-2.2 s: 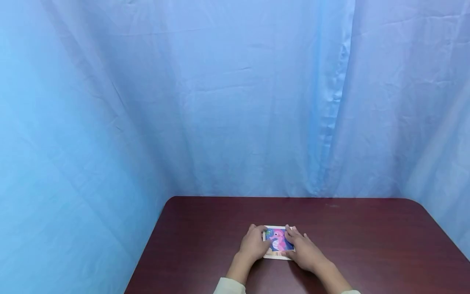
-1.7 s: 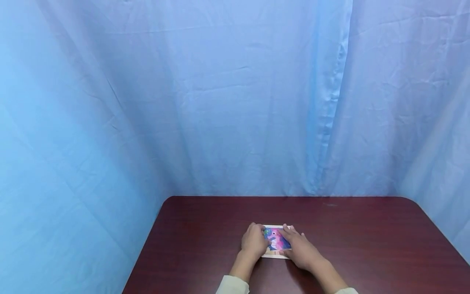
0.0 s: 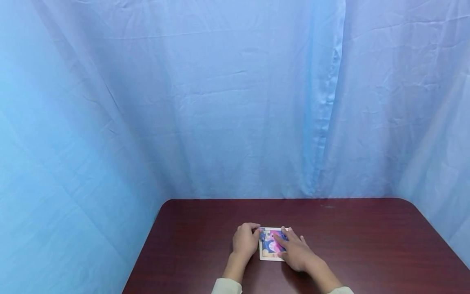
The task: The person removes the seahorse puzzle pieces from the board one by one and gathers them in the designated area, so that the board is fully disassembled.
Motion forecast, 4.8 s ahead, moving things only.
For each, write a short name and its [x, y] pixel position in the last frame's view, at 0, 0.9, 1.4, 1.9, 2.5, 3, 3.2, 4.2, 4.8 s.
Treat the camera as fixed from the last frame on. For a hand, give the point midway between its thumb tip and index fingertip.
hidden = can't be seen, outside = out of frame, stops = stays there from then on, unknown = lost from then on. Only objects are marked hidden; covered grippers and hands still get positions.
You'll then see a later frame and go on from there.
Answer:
blue-green corner puzzle piece: [261, 232] [241, 233] [232, 234] [228, 232] stops
left hand: [264, 225] [244, 226] [235, 229] [230, 227] [229, 228] [230, 226] [234, 225] [265, 236] [268, 241]

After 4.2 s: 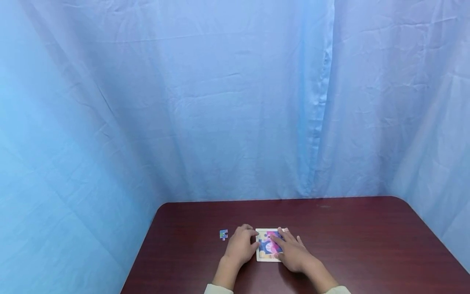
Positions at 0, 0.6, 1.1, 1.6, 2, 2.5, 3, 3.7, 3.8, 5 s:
blue and white edge puzzle piece: [264, 245] [264, 244] [264, 244] [264, 244] [264, 244] [263, 242] [248, 242] [232, 245] [230, 245] [226, 246]
left hand: [262, 237] [265, 241] [265, 241] [264, 239] [265, 240] [263, 238] [249, 237] [233, 240] [231, 240] [227, 242]

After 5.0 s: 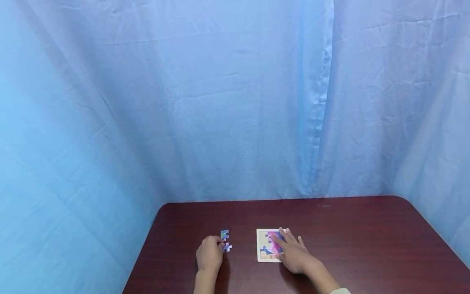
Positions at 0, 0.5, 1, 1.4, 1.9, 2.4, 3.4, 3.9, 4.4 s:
left hand: [228, 242] [229, 242] [233, 239] [257, 243] [273, 249] stops

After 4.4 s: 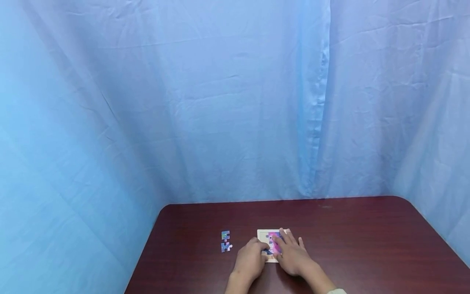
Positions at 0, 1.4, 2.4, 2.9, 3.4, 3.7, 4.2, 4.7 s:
blue and peach corner puzzle piece: [265, 253] [255, 252] [238, 254] [228, 257] [227, 259] [227, 259] [226, 259] hidden
left hand: [271, 251] [260, 244] [242, 245] [232, 248] [230, 250] [230, 256] [229, 255] [242, 253]

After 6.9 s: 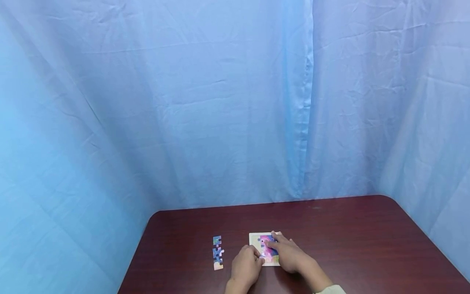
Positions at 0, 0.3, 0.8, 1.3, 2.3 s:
pink edge puzzle piece: [267, 258] [266, 257] [263, 257] [257, 258] [235, 262]
left hand: [265, 257] [266, 257] [263, 256] [257, 256] [233, 261]

